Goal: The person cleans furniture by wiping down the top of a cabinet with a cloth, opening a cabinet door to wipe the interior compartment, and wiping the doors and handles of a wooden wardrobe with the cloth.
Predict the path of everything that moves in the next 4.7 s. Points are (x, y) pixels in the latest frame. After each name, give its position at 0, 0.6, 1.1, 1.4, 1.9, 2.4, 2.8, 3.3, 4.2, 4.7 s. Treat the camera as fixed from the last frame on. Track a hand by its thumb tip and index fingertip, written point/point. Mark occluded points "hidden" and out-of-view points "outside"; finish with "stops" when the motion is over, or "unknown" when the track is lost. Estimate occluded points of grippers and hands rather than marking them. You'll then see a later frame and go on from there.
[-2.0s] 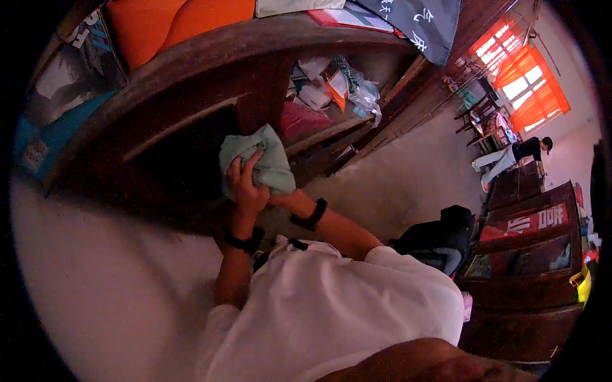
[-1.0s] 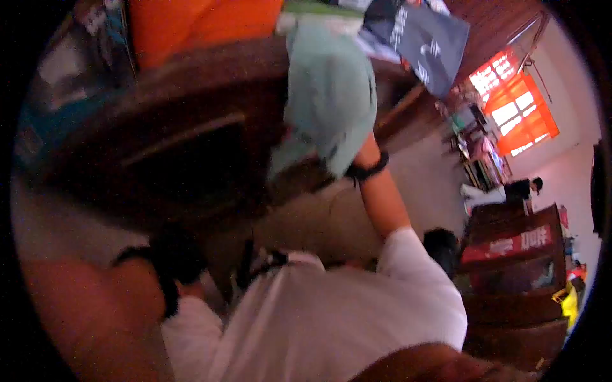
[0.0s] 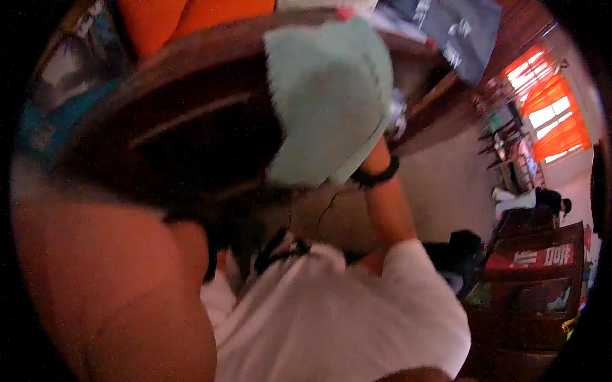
light green cloth: (328, 100) (332, 80) (335, 70) (331, 58) (243, 78) (279, 68) (179, 86) (235, 97) (252, 58) (311, 33)
left hand: (159, 227)/(109, 195) (314, 159)/(294, 106) (332, 130)/(301, 73) (343, 104)/(310, 58) (262, 140)/(238, 104) (275, 144)/(275, 123) (188, 161)/(177, 137) (220, 171)/(214, 148) (173, 95)/(188, 55) (253, 78)/(295, 51)
right hand: (339, 99)/(353, 76) (358, 87)/(335, 60) (332, 57)/(327, 27) (324, 25)/(319, 14) (233, 58)/(230, 37) (261, 51)/(256, 21) (170, 88)/(166, 50) (221, 65)/(222, 28) (265, 66)/(284, 46) (332, 46)/(358, 22)

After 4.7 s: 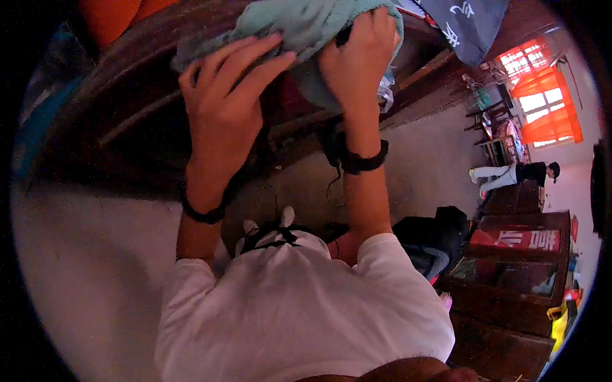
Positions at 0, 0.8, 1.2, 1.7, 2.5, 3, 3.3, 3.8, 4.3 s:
light green cloth: (306, 31) (357, 31) (404, 35) (363, 53) (391, 61) (386, 87) (431, 105) (455, 93) (469, 89)
left hand: (249, 78)/(291, 55) (349, 87)/(350, 58) (402, 87)/(398, 61) (345, 102)/(339, 82) (372, 112)/(372, 93) (382, 126)/(381, 110) (421, 129)/(420, 111) (458, 98)/(459, 86) (472, 94)/(469, 83)
right hand: (326, 40)/(353, 16) (365, 38)/(370, 21) (413, 57)/(416, 45) (386, 48)/(392, 31) (416, 40)/(415, 25) (417, 87)/(418, 82) (437, 107)/(445, 94) (452, 102)/(456, 94) (467, 96)/(468, 90)

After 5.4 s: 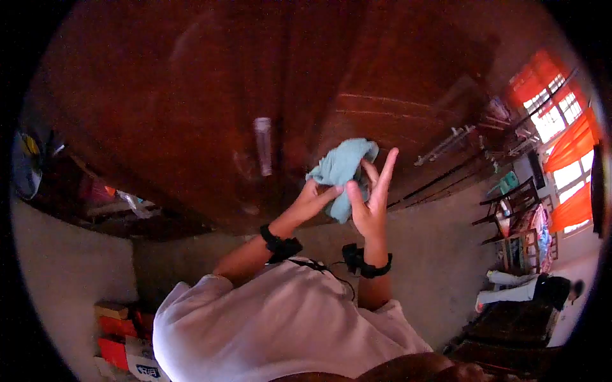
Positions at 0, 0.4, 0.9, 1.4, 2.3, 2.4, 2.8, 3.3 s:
light green cloth: (341, 170) (370, 184) (390, 196) (436, 173) (469, 162) (471, 163) (502, 145) (491, 170)
left hand: (341, 193)/(341, 176) (365, 187)/(365, 180) (373, 187)/(375, 181) (430, 183)/(430, 174) (472, 172)/(476, 159) (475, 173)/(482, 160) (506, 152)/(511, 139) (499, 171)/(503, 162)
right hand: (349, 182)/(390, 149) (370, 207)/(366, 200) (415, 214)/(418, 202) (445, 177)/(449, 164) (468, 174)/(473, 163) (468, 178)/(475, 168) (499, 165)/(503, 154) (488, 183)/(481, 179)

